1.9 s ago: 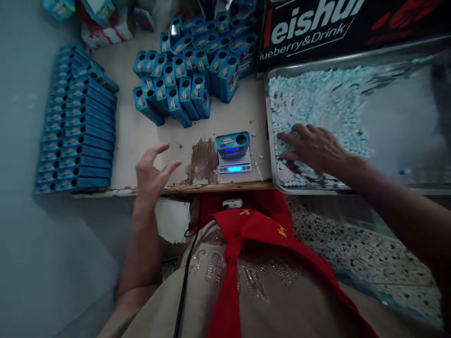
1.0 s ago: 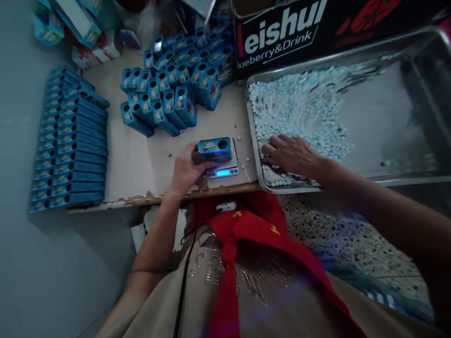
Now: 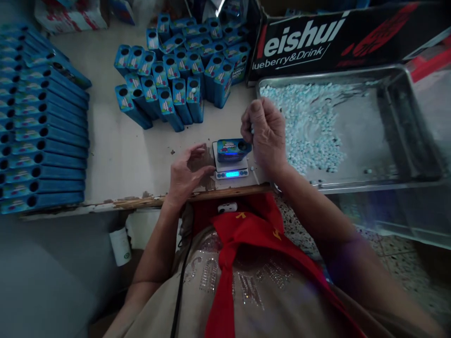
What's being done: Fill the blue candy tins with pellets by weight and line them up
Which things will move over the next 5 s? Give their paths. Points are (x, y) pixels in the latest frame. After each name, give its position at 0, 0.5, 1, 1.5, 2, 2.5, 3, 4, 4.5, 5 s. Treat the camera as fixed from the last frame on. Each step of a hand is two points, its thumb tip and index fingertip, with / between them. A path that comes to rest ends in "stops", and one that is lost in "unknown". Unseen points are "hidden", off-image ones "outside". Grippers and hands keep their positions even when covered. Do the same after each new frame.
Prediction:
blue candy tin: (233, 149) (233, 149) (233, 149) (233, 149) (233, 149) (93, 54) (52, 41) hidden hidden hidden
blue candy tin: (195, 99) (195, 99) (195, 99) (195, 99) (195, 99) (195, 99) (195, 111) (234, 148) stops
left hand: (216, 167)/(203, 145) (208, 167)/(197, 151) (201, 170)/(189, 154) (206, 168)/(199, 147) (223, 161)/(214, 136) (110, 79)/(80, 28) (69, 32)/(43, 19) (147, 146)/(139, 136) (173, 171)/(173, 160) (224, 140)/(223, 135)
right hand: (247, 93)/(238, 120) (261, 85)/(259, 113) (282, 143)/(282, 137) (243, 140)/(248, 138) (249, 140)/(242, 140) (211, 104)/(207, 104) (207, 100)/(204, 107) (256, 149)/(255, 150) (284, 146)/(285, 147) (272, 131)/(266, 129)

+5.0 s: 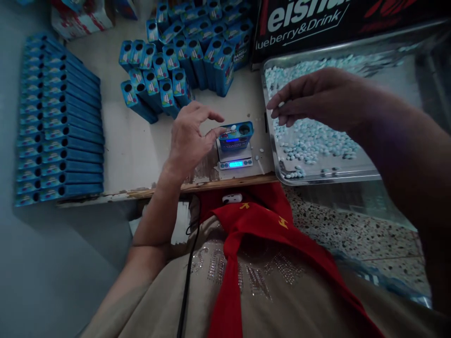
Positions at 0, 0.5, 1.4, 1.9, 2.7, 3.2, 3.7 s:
blue candy tin: (235, 135) (235, 135) (232, 135) (286, 115) (236, 135) stops
left hand: (223, 128)/(222, 123) (228, 131)/(230, 123) (231, 141)/(215, 118) (273, 111)/(291, 105) (223, 149)/(209, 129) (190, 154)/(170, 136) (206, 151)/(195, 137)
right hand: (275, 115)/(268, 113) (272, 120)/(274, 112) (309, 121)/(304, 122) (301, 95)/(298, 106) (277, 108)/(275, 101) (253, 113)/(260, 117) (239, 121)/(246, 130)

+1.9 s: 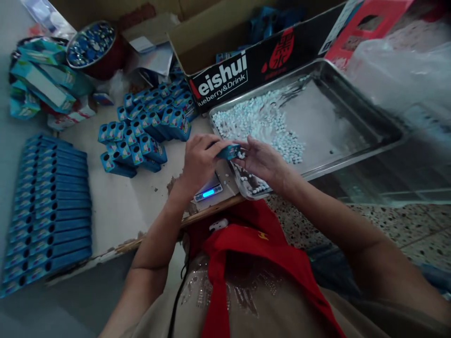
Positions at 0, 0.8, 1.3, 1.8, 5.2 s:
blue candy tin: (229, 151) (198, 175) (198, 175) (198, 175) hidden
left hand: (220, 150)/(231, 143) (193, 187)/(179, 173) (167, 199)/(148, 188) (179, 194)/(169, 184) unknown
right hand: (238, 133)/(238, 141) (223, 146)/(219, 143) (203, 157)/(208, 159) (193, 166)/(200, 171) (246, 165)/(250, 167)

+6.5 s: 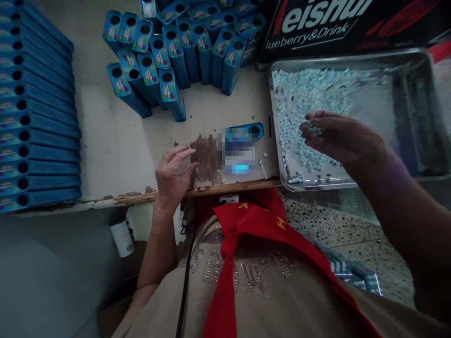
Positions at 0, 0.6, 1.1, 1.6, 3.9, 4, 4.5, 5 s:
blue candy tin: (172, 94) (172, 94) (172, 94) (172, 94) (230, 139) (233, 137) stops
left hand: (197, 159)/(194, 152) (214, 159)/(211, 144) (213, 158)/(205, 140) (210, 147)/(196, 130) unknown
right hand: (302, 127)/(310, 120) (253, 130)/(254, 129) (249, 135)/(246, 130) (313, 127)/(318, 119) (255, 148)/(245, 146) (273, 133)/(271, 136) (302, 129)/(304, 131) (261, 119)/(266, 118)

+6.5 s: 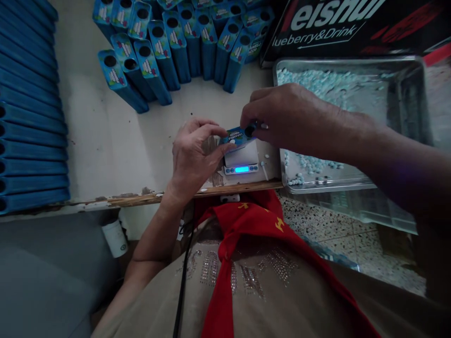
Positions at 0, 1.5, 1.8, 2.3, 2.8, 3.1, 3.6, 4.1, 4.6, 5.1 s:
left hand: (237, 139)/(226, 137) (200, 133)/(192, 129) (171, 147)/(163, 143) (169, 148)/(165, 145) (183, 143)/(177, 141) (179, 157)/(176, 155) (181, 153)/(180, 149) (172, 160)/(169, 158) (160, 161)/(158, 159) (184, 127)/(171, 125)
right hand: (244, 135)/(248, 137) (256, 133)/(252, 139) (254, 134)/(249, 138) (259, 132)/(252, 134) (289, 142)/(287, 125) (280, 146)/(277, 143) (308, 131)/(312, 131) (284, 114)/(293, 121) (247, 134)/(246, 128) (236, 100)/(244, 101)

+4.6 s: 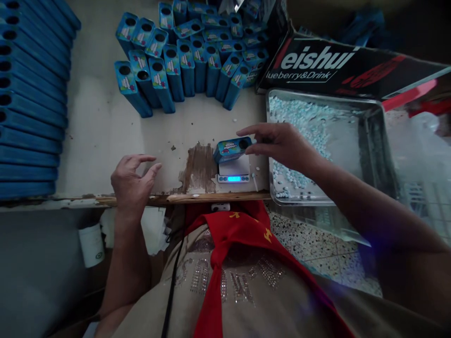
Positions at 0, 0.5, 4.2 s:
blue candy tin: (233, 148) (233, 148) (219, 151)
left hand: (157, 164)/(155, 162) (185, 135)/(172, 132) (225, 160)/(217, 143)
right hand: (242, 146)/(241, 141) (234, 117)/(241, 118) unknown

